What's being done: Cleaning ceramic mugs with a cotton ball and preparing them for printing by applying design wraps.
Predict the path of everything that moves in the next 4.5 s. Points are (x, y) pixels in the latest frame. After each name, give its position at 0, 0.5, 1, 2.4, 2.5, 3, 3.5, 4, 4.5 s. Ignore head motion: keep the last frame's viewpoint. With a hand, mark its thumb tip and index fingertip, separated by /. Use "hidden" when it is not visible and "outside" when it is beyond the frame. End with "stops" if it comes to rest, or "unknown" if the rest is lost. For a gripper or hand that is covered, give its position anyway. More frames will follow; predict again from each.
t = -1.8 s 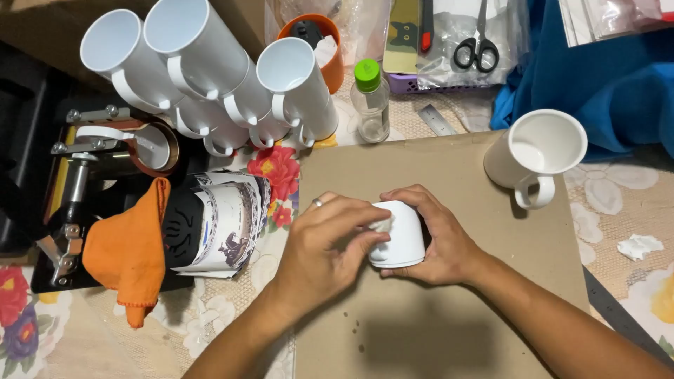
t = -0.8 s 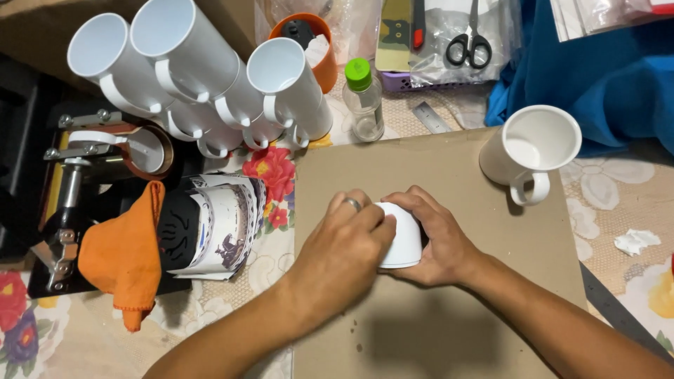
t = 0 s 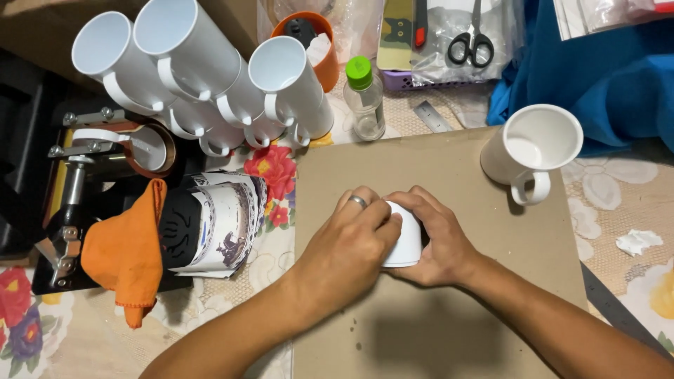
left hand: (374, 231)/(388, 230) (394, 260)/(393, 254) (371, 257)/(378, 262) (378, 253)/(386, 261) (377, 228)/(387, 231) (367, 231)/(378, 238) (362, 258)/(378, 264) (372, 291)/(378, 281) (387, 263)/(378, 265)
right hand: (377, 264)/(386, 201) (382, 265)/(382, 200) (378, 263)/(386, 205) (386, 252)/(387, 202) (379, 258)/(383, 206) (376, 258)/(384, 207) (382, 250)/(385, 205) (377, 264)/(386, 198) (379, 262)/(384, 203)

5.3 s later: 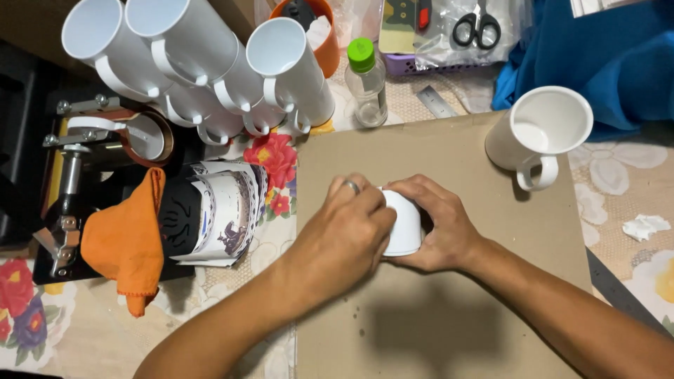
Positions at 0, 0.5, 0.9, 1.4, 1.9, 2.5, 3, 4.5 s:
small white cotton ball: hidden hidden hidden (317, 192) (326, 184) (344, 177) (354, 187) hidden
left hand: (385, 225)/(379, 227) (381, 247)/(388, 242) (373, 260)/(381, 263) (309, 203)/(309, 194) (320, 193)/(320, 184) (336, 185)/(335, 177) (349, 196)/(335, 175) (387, 228)/(379, 234)
right hand: (378, 255)/(387, 192) (383, 257)/(389, 195) (384, 251)/(388, 195) (380, 265)/(391, 185) (382, 267)/(400, 186) (373, 262)/(388, 177) (373, 265)/(383, 183) (371, 264)/(380, 197)

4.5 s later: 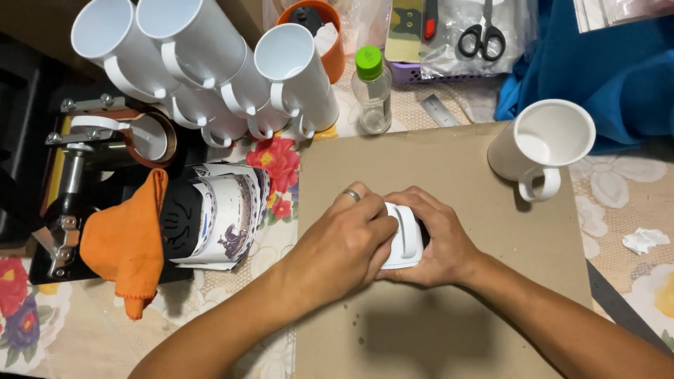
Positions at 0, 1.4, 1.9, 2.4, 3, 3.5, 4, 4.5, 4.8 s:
small white cotton ball: hidden hidden hidden hidden (374, 217) (384, 218) (394, 220) (398, 244) (393, 225)
left hand: (390, 236)/(383, 241) (398, 242)/(393, 242) (390, 247)/(381, 256) (396, 262)/(383, 269) (368, 215)/(379, 204) (366, 239)/(369, 232) (388, 233)/(391, 219) (389, 247)/(392, 252) (389, 234)/(391, 228)

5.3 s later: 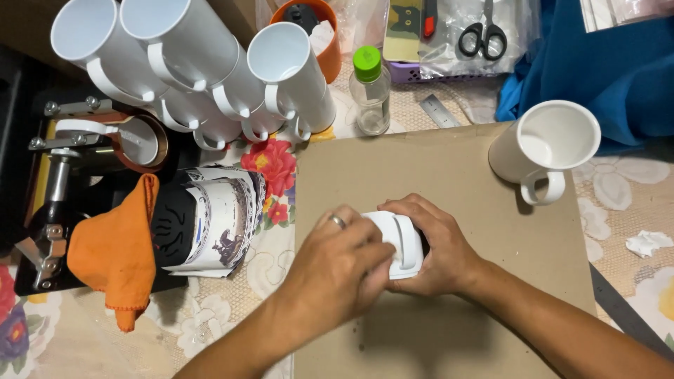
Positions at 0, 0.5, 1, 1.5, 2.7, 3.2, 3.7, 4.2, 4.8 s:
small white cotton ball: (393, 231) (394, 229) (369, 238) (379, 235) hidden hidden (395, 270) (398, 270) (391, 273)
left hand: (387, 257)/(384, 262) (380, 235)/(386, 237) (362, 243)/(364, 233) (382, 253)/(383, 242) (375, 242)/(383, 240) (388, 236)/(391, 230) (367, 275)/(392, 273) (375, 275)/(395, 271) (383, 282)/(389, 274)
right hand: (375, 273)/(382, 211) (371, 283)/(381, 210) (374, 289)/(379, 212) (372, 287)/(376, 212) (373, 290)/(378, 213) (373, 287)/(377, 212) (373, 287)/(375, 217) (375, 290)/(376, 220) (375, 293)/(375, 220)

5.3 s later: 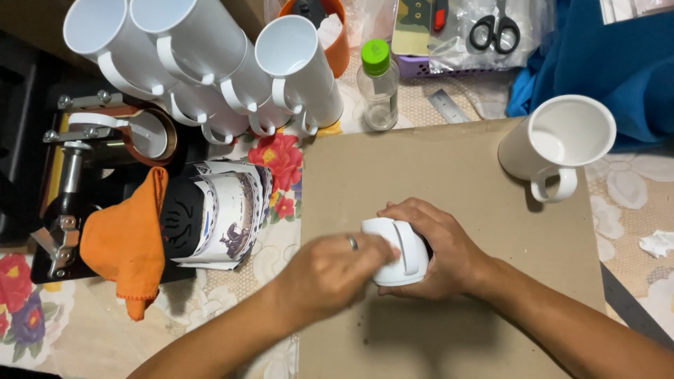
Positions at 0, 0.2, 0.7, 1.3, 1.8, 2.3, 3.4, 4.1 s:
small white cotton ball: hidden hidden hidden (379, 307) (359, 256) hidden hidden hidden
left hand: (373, 259)/(392, 252) (358, 248)/(387, 245) (377, 265)/(394, 261) (361, 331)/(374, 305) (355, 260)/(360, 249) (380, 258)/(390, 238) (386, 249)/(396, 246) (395, 265)/(385, 267)

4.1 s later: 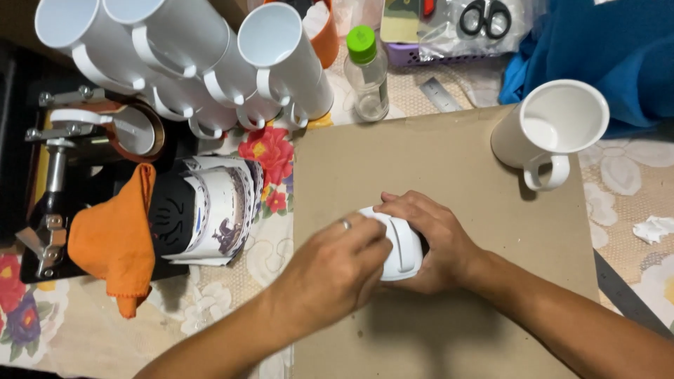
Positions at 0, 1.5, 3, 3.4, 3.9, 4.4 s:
white ceramic mug: (394, 244) (385, 241) (387, 238) (389, 232) (388, 217) (374, 257)
small white cotton ball: hidden (354, 260) (353, 295) (359, 309) (387, 315) (412, 314)
left hand: (386, 257)/(376, 259) (348, 266)/(349, 257) (345, 302)/(334, 313) (358, 315)/(324, 314) (382, 324)/(380, 305) (377, 325)/(382, 281)
right hand: (372, 281)/(381, 212) (373, 284)/(376, 210) (375, 287)/(380, 191) (379, 283)/(388, 183) (364, 259)/(405, 184) (357, 289)/(380, 195)

